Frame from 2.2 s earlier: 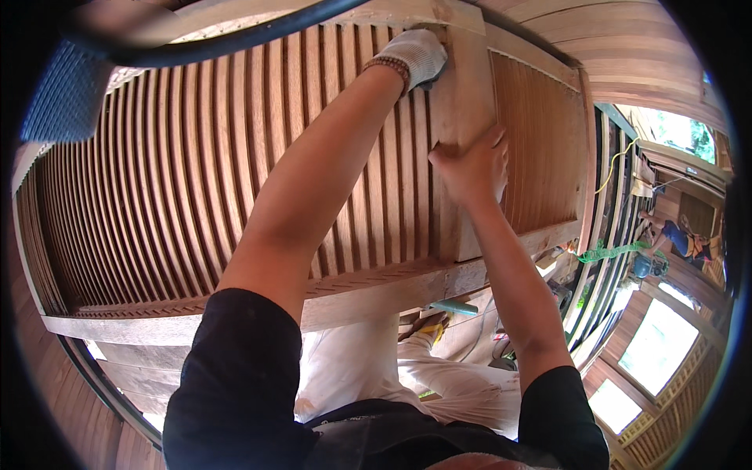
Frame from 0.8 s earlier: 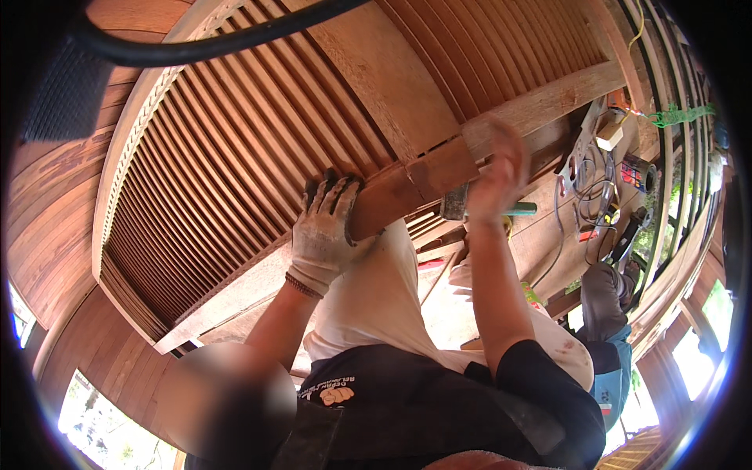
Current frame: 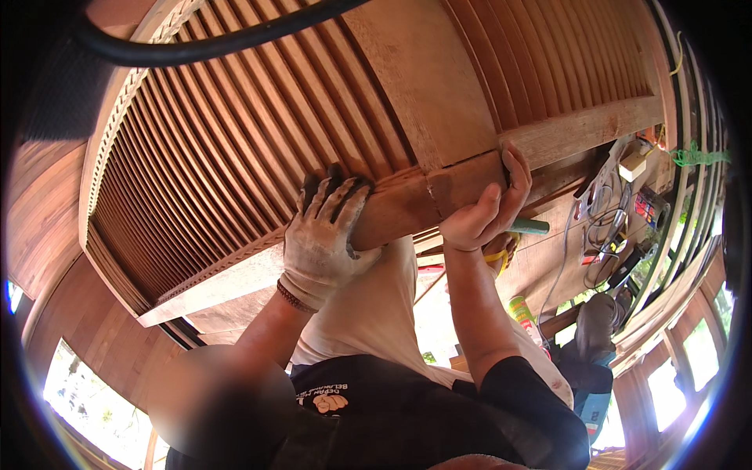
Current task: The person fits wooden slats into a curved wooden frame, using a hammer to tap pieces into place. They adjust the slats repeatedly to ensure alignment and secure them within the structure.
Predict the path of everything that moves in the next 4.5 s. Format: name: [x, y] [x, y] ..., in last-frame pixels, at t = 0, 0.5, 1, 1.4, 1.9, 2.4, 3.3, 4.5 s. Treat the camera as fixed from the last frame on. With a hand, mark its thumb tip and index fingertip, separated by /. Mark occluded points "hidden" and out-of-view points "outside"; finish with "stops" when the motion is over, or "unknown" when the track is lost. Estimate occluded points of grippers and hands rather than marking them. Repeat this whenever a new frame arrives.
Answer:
wide wooden rail board: [432, 76] [418, 64] [418, 66] [423, 66] [429, 62] [455, 54] [443, 29] [590, 74]
narrow wooden slat: [394, 85] [394, 85] [394, 85] [394, 85] [394, 85] [394, 85] [397, 49] [432, 80]
long wooden frame side beam: [264, 270] [298, 263] [309, 262] [309, 264] [307, 269] [307, 259] [278, 258] [278, 258]
left hand: [368, 243]/[363, 187] [421, 239]/[413, 181] [442, 233]/[435, 181] [441, 234]/[432, 180] [444, 239]/[444, 190] [447, 227]/[427, 170] [437, 143]/[432, 107] [380, 211]/[385, 207]
right hand: [489, 181]/[506, 146] [435, 120]/[480, 59] [433, 120]/[481, 61] [430, 121]/[480, 58] [421, 111]/[472, 56] [449, 102]/[497, 42] [452, 109]/[502, 49] [560, 131]/[586, 107]

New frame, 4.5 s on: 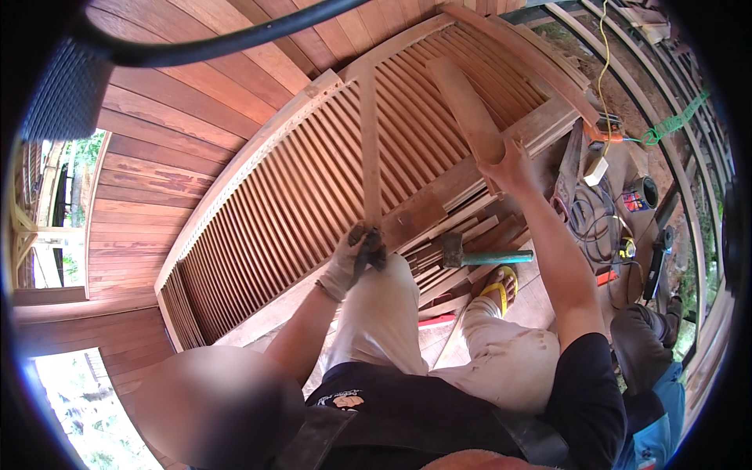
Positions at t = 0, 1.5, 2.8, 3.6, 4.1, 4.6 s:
wide wooden rail board: [470, 117] [449, 89] stops
narrow wooden slat: [370, 153] [506, 81] [509, 80] stops
hand saw with dark red handle: [569, 170] [586, 177] [614, 152] [615, 149] [610, 137] [613, 142]
left hand: [370, 228]/[376, 231] [560, 100]/[565, 83] [569, 94]/[562, 84] [565, 96]/[558, 77] stops
right hand: [481, 165]/[499, 142] [566, 214]/[575, 213] [600, 207]/[607, 206] [603, 207]/[609, 196] [601, 182]/[605, 177] [603, 184]/[607, 186]

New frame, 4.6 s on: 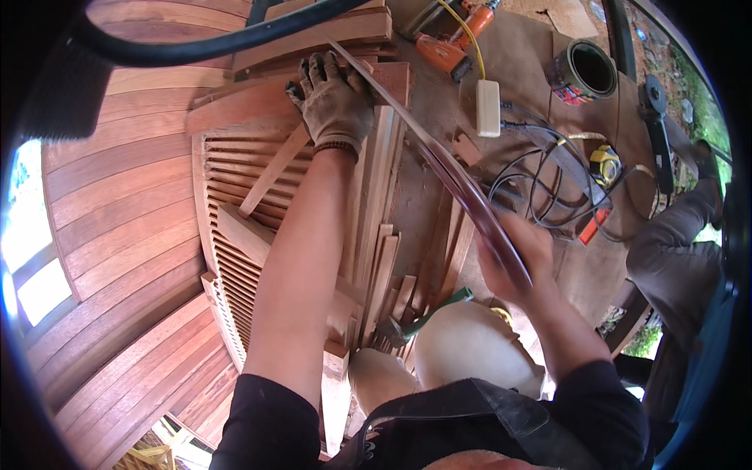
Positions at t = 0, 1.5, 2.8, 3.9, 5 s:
narrow wooden slat: [286, 155] [307, 144] [335, 105] hidden hidden
hand saw with dark red handle: [432, 150] [491, 151] [496, 154] [416, 165] [409, 167]
left hand: [351, 74]/[322, 50] [329, 116]/[311, 92] [334, 91]/[318, 75] [341, 75]/[334, 64] [342, 77]/[336, 66]
right hand: [472, 228]/[481, 228] [507, 240]/[508, 235] [498, 251]/[509, 250] [463, 268]/[475, 263] [442, 248]/[449, 244]

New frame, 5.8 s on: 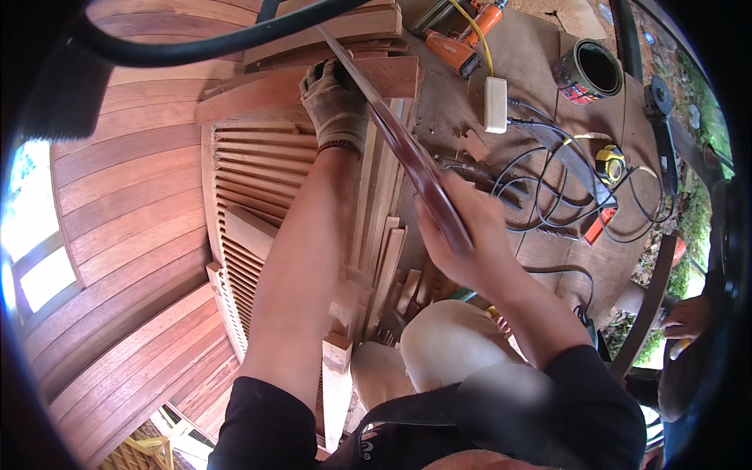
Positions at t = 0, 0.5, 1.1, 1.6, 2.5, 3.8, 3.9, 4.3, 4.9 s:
wide wooden rail board: [256, 235] [256, 235] [256, 235] [256, 235] [256, 235] [256, 235] [256, 235] [256, 235] [279, 249]
narrow wooden slat: hidden hidden [346, 117] [261, 297] [267, 303] [277, 297] [281, 300] [295, 296] [280, 298]
hand saw with dark red handle: [397, 136] [403, 131] [521, 171] [486, 188] stops
long wooden frame side beam: [335, 394] [335, 394] [335, 394] [335, 394] [335, 394] [335, 394] [335, 394] [349, 383] [337, 403]
left hand: [351, 65]/[347, 59] [348, 66]/[348, 58] [364, 128]/[328, 112] [283, 318]/[281, 287] [257, 289]/[242, 285] [259, 285]/[242, 283] [259, 283]/[241, 282] [265, 300]/[260, 295] [295, 308]/[291, 304]
right hand: [430, 215]/[435, 209] [427, 196]/[438, 185] [521, 252]/[524, 250] [409, 346]/[401, 314] [292, 316]/[287, 299] [290, 305]/[284, 290] [291, 306]/[285, 290] [373, 316]/[384, 304] [333, 286]/[326, 249]

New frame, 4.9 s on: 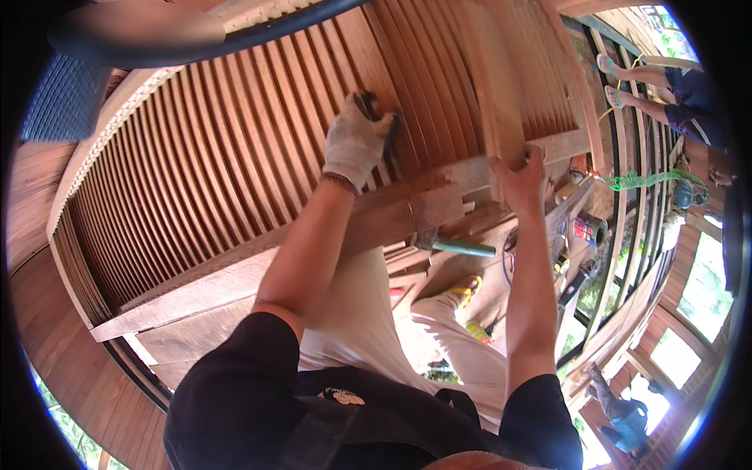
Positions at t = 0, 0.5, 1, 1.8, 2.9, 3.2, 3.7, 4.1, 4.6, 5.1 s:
wide wooden rail board: [498, 88] [425, 90] [414, 70] [428, 83] [416, 67] [412, 64] [423, 89] [423, 92] [421, 90] [409, 61]
narrow wooden slat: [376, 82] [391, 98] [375, 72] [385, 84] [377, 70] [377, 69] [386, 87] [388, 89] [385, 86] [378, 68]
left hand: [387, 112]/[360, 98] [384, 106]/[369, 98] [390, 120]/[381, 118] [393, 115]/[378, 115] [392, 120]/[378, 113] [394, 119]/[384, 113] [401, 121]/[386, 118] stops
right hand: [492, 159]/[521, 142] [414, 141]/[463, 115] [418, 147]/[458, 116] [425, 143]/[463, 113] [426, 147]/[461, 117] [420, 143]/[457, 114] [430, 133]/[455, 118] [427, 130]/[452, 117] [428, 129]/[455, 117] [417, 139]/[449, 96]

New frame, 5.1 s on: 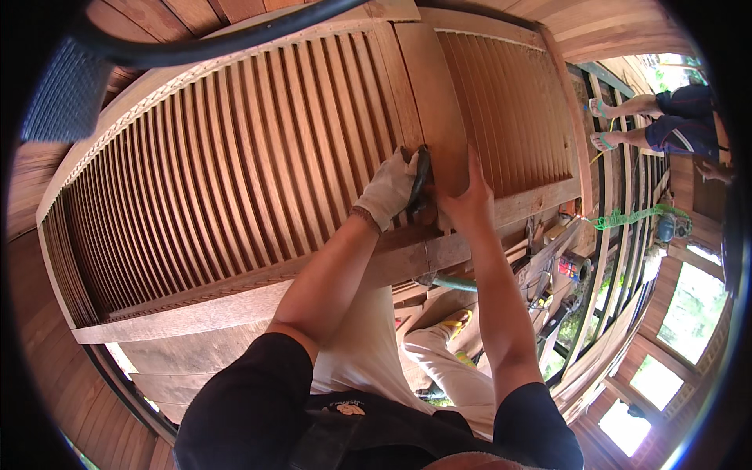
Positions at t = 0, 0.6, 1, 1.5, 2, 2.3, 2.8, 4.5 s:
wide wooden rail board: [437, 112] [442, 113] [440, 113] [428, 115] [510, 164] [589, 262] [594, 348] [561, 355]
narrow wooden slat: [404, 112] [399, 113] [396, 114] [390, 117] [411, 122] [477, 78] [583, 330] [557, 394]
left hand: [422, 163]/[409, 162] [415, 169]/[397, 165] [414, 174]/[382, 159] [399, 164]/[378, 155] [419, 145]/[426, 146] [513, 116]/[516, 127] [511, 383]/[521, 371] [551, 414]/[567, 383]
right hand: [434, 186]/[467, 148] [444, 190]/[478, 145] [442, 192]/[478, 147] [419, 194]/[461, 152] [507, 251]/[542, 201] [542, 367]/[580, 319] [523, 403]/[559, 381] [469, 415]/[530, 395]

